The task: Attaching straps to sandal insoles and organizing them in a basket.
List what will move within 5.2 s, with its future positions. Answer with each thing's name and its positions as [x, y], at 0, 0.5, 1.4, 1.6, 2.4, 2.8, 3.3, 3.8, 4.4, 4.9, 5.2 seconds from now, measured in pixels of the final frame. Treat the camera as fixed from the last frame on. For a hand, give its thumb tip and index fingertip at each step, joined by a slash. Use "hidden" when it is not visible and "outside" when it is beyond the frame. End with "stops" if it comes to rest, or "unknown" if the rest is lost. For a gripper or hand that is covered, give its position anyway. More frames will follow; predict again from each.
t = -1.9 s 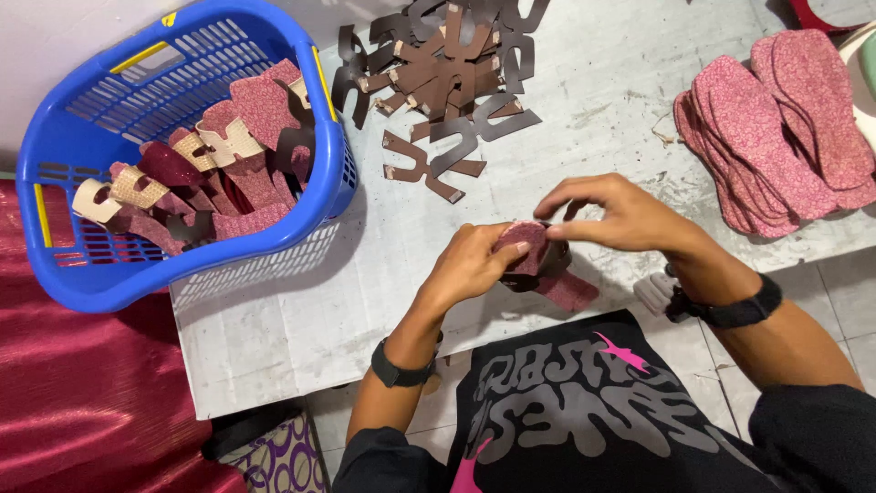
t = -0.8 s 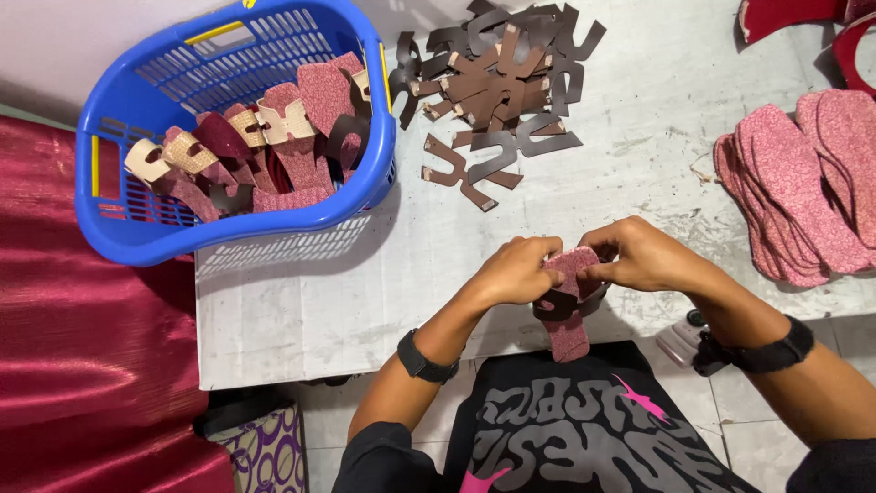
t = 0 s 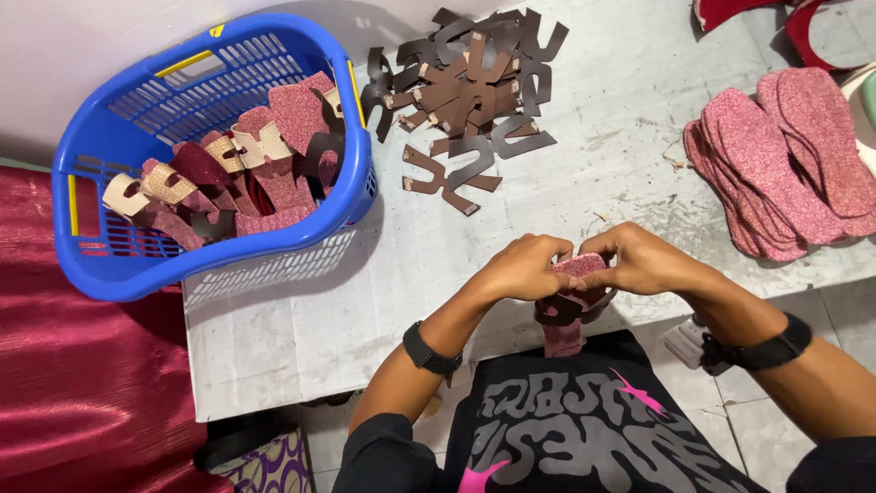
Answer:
pink insole with dark brown strap attached: [567, 300] [561, 294] [550, 287] [550, 283] [544, 282] [547, 283] [545, 283] [543, 283] [546, 285] [548, 283] [561, 286]
left hand: [573, 286]/[565, 270] [569, 282]/[570, 262] [549, 270]/[547, 256] [546, 266]/[542, 253] [542, 263]/[535, 253] [547, 269]/[540, 256] [545, 265]/[547, 249] [545, 270]/[536, 255] [547, 268]/[535, 254] [550, 266]/[535, 253] [560, 264]/[549, 255]
right hand: [580, 287]/[578, 275] [575, 283]/[566, 274] [574, 270]/[563, 266] [581, 260]/[568, 257] [566, 263]/[555, 253] [564, 267]/[564, 261] [558, 264]/[554, 258] [556, 268]/[557, 261] [558, 267]/[552, 262] [556, 265]/[564, 260] [571, 265]/[573, 259]

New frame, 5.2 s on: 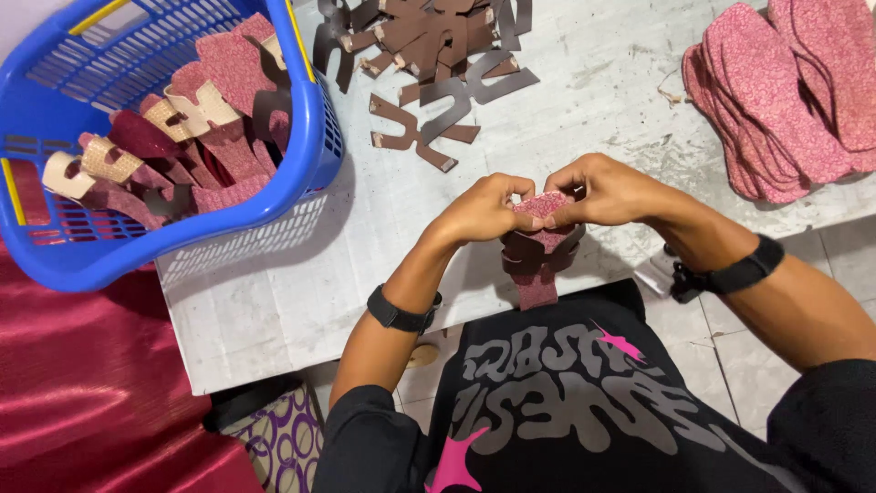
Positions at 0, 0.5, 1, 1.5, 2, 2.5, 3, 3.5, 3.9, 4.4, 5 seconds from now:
pink insole with dark brown strap attached: [538, 248] [590, 234] [641, 234] [649, 244] [576, 243] [429, 260] [353, 261] [333, 249] [280, 231] [111, 166] [189, 127]
left hand: [537, 223]/[526, 214] [588, 206]/[574, 204] [641, 202]/[627, 194] [648, 213]/[653, 189] [570, 209]/[569, 199] [418, 226]/[423, 208] [342, 229]/[347, 213] [313, 216]/[316, 198] [250, 178]/[256, 173] outside/[49, 120] [151, 77]/[166, 89]
right hand: [548, 224]/[550, 218] [604, 209]/[601, 199] [655, 206]/[658, 194] [665, 222]/[646, 212] [590, 216]/[576, 207] [433, 227]/[422, 223] [357, 229]/[356, 222] [345, 213]/[351, 204] [291, 179]/[283, 174] [147, 107]/[165, 92] [176, 78]/[183, 63]

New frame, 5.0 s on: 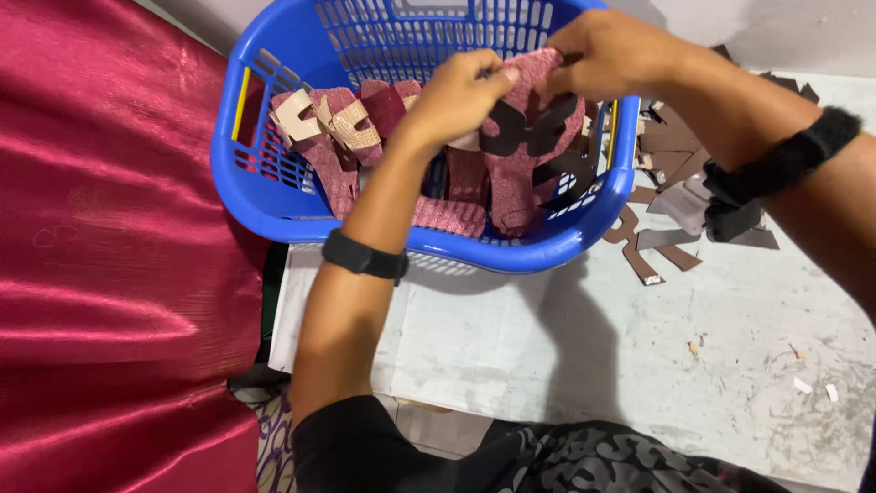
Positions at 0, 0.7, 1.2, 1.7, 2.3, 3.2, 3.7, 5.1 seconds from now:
pink insole with dark brown strap attached: [524, 141] [545, 142] [547, 141] [545, 142] [546, 120] stops
left hand: [515, 74]/[506, 86] [558, 84]/[538, 110] [544, 78]/[528, 89] [531, 105]/[525, 85] [514, 99]/[506, 78] [656, 323]/[658, 318] [873, 367]/[870, 363] outside
right hand: [548, 91]/[552, 75] [578, 114]/[594, 95] [574, 108]/[594, 95] [575, 108]/[598, 91] [624, 95]/[629, 87] outside outside outside

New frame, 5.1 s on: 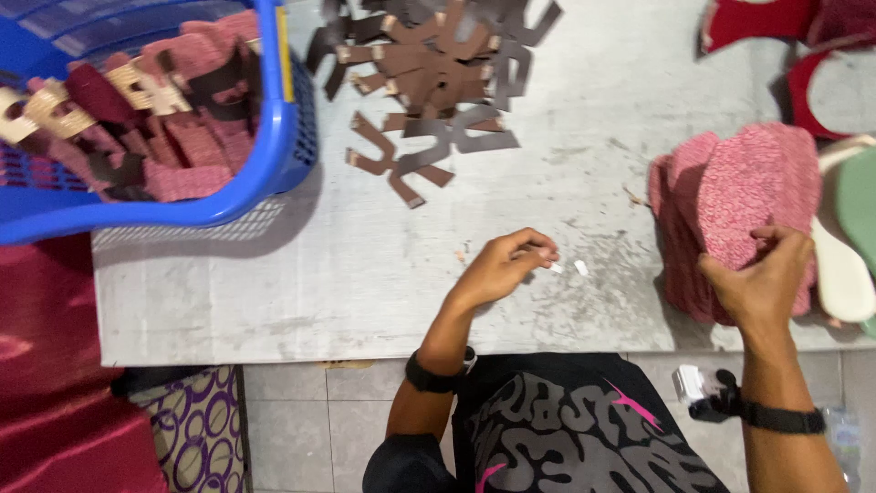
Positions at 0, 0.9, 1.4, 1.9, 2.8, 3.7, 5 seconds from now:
pink patterned insole: [739, 212] [403, 197] [381, 198] [352, 187] [357, 204] [542, 214] [563, 293]
dark brown H-shaped strap: hidden hidden hidden [368, 68] [384, 6] [631, 201] [571, 251]
left hand: [548, 248]/[554, 247] [387, 173]/[407, 167] [374, 185]/[387, 167] [347, 183]/[362, 164] [351, 199]/[367, 175] [544, 207]/[552, 181] [555, 250]/[563, 222]
right hand: [704, 256]/[756, 245] [430, 191]/[435, 184] [418, 97]/[424, 89] [357, 74]/[356, 52] [407, 10]/[400, 23] [668, 161]/[615, 176] [587, 235]/[570, 187]

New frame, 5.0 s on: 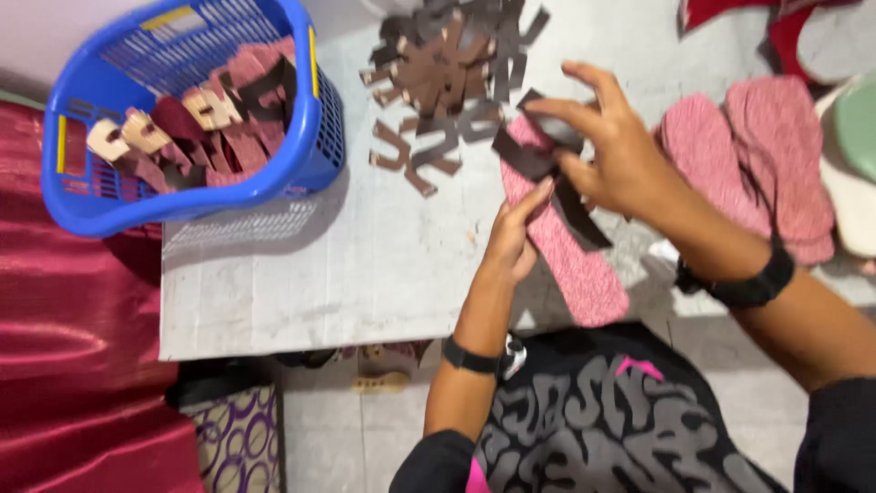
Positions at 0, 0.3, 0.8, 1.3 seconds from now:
dark brown H-shaped strap: [550, 164] [549, 168] [617, 155] [585, 185]
left hand: [546, 185]/[553, 166] [559, 199]/[556, 177] [551, 219]/[551, 189] [567, 231]/[554, 203]
right hand: [562, 148]/[541, 106] [562, 168]/[572, 146] [628, 137]/[625, 128] [593, 168]/[589, 162]

